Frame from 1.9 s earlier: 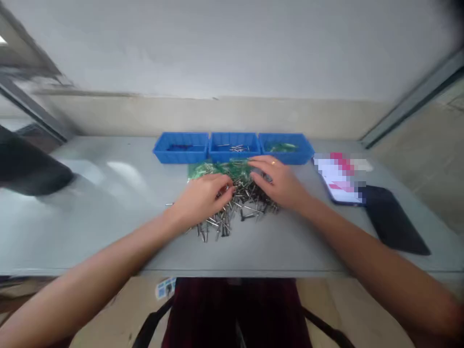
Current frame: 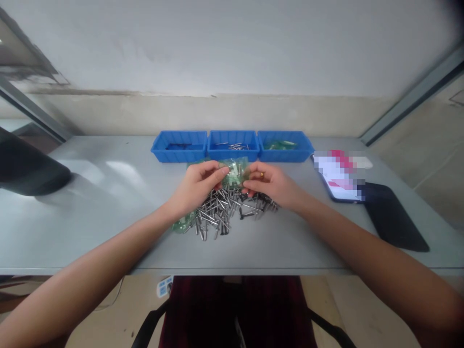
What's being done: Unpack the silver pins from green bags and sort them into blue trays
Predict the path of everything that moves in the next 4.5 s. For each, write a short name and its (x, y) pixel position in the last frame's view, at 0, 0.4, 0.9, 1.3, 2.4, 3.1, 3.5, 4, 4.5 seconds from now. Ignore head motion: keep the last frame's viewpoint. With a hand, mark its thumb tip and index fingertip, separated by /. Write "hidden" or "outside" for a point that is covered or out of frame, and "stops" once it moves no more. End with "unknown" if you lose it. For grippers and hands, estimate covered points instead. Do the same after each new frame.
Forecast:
left hand: (229, 170)/(222, 186) (231, 174)/(221, 188) (230, 172)/(221, 185) (229, 171)/(220, 182) (237, 183)/(227, 190) (239, 186)/(225, 194) (233, 177)/(225, 188) (230, 173)/(225, 182) (228, 169)/(225, 176)
right hand: (243, 184)/(245, 180) (242, 185)/(248, 185) (242, 191)/(244, 189) (243, 187)/(248, 189) (240, 188)/(245, 196) (241, 187)/(247, 196) (242, 183)/(249, 193) (243, 182)/(244, 188) (246, 178)/(247, 184)

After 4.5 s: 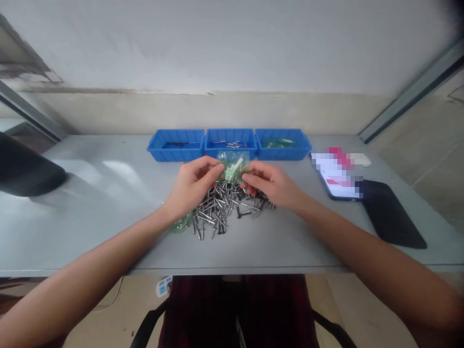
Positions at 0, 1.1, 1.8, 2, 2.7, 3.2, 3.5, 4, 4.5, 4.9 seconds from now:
small green plastic bag: (233, 166) (233, 173) stops
left hand: (225, 167)/(222, 175) (229, 175)/(225, 154) (232, 178)/(230, 177) stops
right hand: (243, 177)/(244, 183) (247, 172)/(239, 170) (249, 168)/(245, 157) (248, 168)/(246, 163) (248, 167)/(244, 166) (246, 168)/(249, 167) (245, 169)/(248, 170) (245, 170)/(250, 171) (244, 171)/(251, 174) (246, 171)/(252, 175)

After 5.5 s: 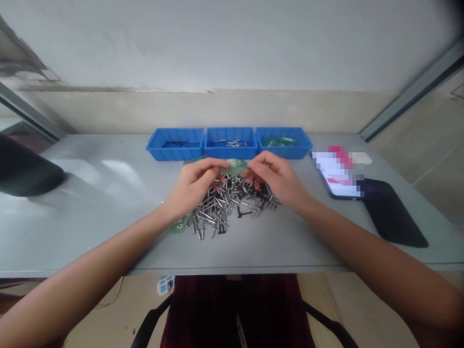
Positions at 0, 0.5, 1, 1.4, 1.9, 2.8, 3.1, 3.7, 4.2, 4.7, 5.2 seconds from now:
left hand: (219, 168)/(230, 167) (224, 171)/(225, 159) (226, 173)/(224, 153) (225, 171)/(223, 180) (229, 174)/(225, 182) (228, 173)/(225, 183) (228, 174)/(227, 182) (227, 176)/(225, 150) (228, 176)/(227, 150) (227, 174)/(227, 156) (227, 175)/(226, 170)
right hand: (249, 162)/(250, 171) (243, 174)/(241, 166) (243, 177)/(239, 147) (244, 178)/(241, 146) (247, 177)/(241, 148) (246, 180)/(240, 163) (246, 179)/(243, 174) (244, 180)/(242, 142) (244, 179)/(240, 149) (244, 179)/(243, 146) (244, 178)/(242, 172)

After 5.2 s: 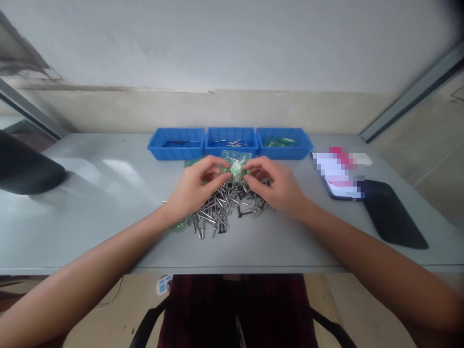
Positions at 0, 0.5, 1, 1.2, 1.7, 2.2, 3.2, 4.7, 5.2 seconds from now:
small green plastic bag: (236, 165) (236, 164) (236, 164) (235, 165) (236, 166) (235, 167) (236, 171) (237, 174) (238, 176)
left hand: (229, 176)/(229, 171) (231, 177)/(229, 168) (227, 173)/(230, 165) (228, 175)/(230, 167) (226, 171)/(230, 165) (226, 170)/(228, 171) (230, 178)/(233, 161) (235, 182)/(228, 186) (238, 188)/(224, 194)
right hand: (246, 179)/(244, 173) (246, 178)/(243, 167) (248, 174)/(242, 165) (245, 180)/(241, 166) (248, 175)/(241, 165) (251, 170)/(247, 174) (243, 175)/(239, 173) (239, 184)/(251, 189) (241, 183)/(252, 190)

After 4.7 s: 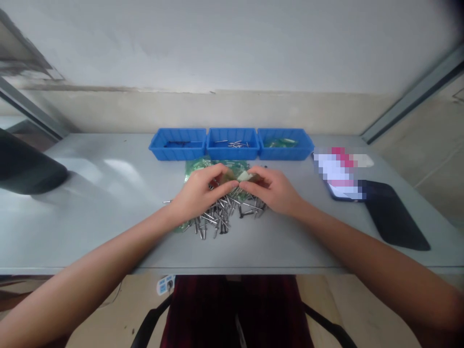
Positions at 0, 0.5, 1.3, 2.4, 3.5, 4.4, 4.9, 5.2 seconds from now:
left hand: (236, 183)/(229, 187) (238, 188)/(224, 195) (237, 191)/(235, 188) (231, 175)/(229, 177) (230, 175)/(225, 184) (230, 173)/(229, 182) (227, 169)/(232, 168) (228, 173)/(230, 168)
right hand: (240, 185)/(251, 190) (242, 184)/(253, 191) (240, 184)/(245, 188) (245, 175)/(248, 181) (245, 173)/(250, 181) (246, 173)/(263, 183) (249, 177)/(239, 166) (256, 180)/(241, 173)

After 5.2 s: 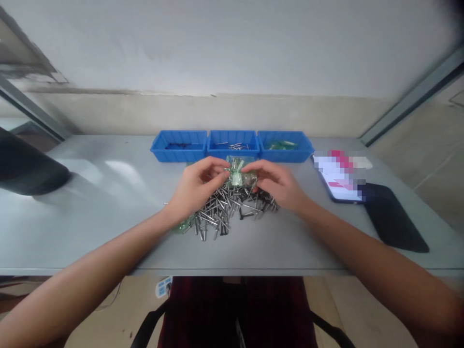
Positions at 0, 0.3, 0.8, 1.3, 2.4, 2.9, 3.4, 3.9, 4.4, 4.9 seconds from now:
small green plastic bag: (240, 172) (239, 172) (239, 172) (238, 171) (269, 142) stops
left hand: (229, 175)/(231, 169) (229, 175)/(227, 168) (230, 175)/(226, 171) (229, 176)/(220, 166) (231, 191)/(233, 191) (231, 191)/(233, 192) (230, 188)/(232, 188) (214, 177)/(212, 170) (204, 172)/(209, 168) (204, 163)/(216, 161)
right hand: (257, 182)/(242, 175) (249, 178)/(245, 182) (248, 177)/(245, 184) (249, 176)/(246, 182) (263, 158)/(275, 135) (254, 174)/(248, 169) (250, 179)/(246, 174) (248, 179)/(241, 176) stops

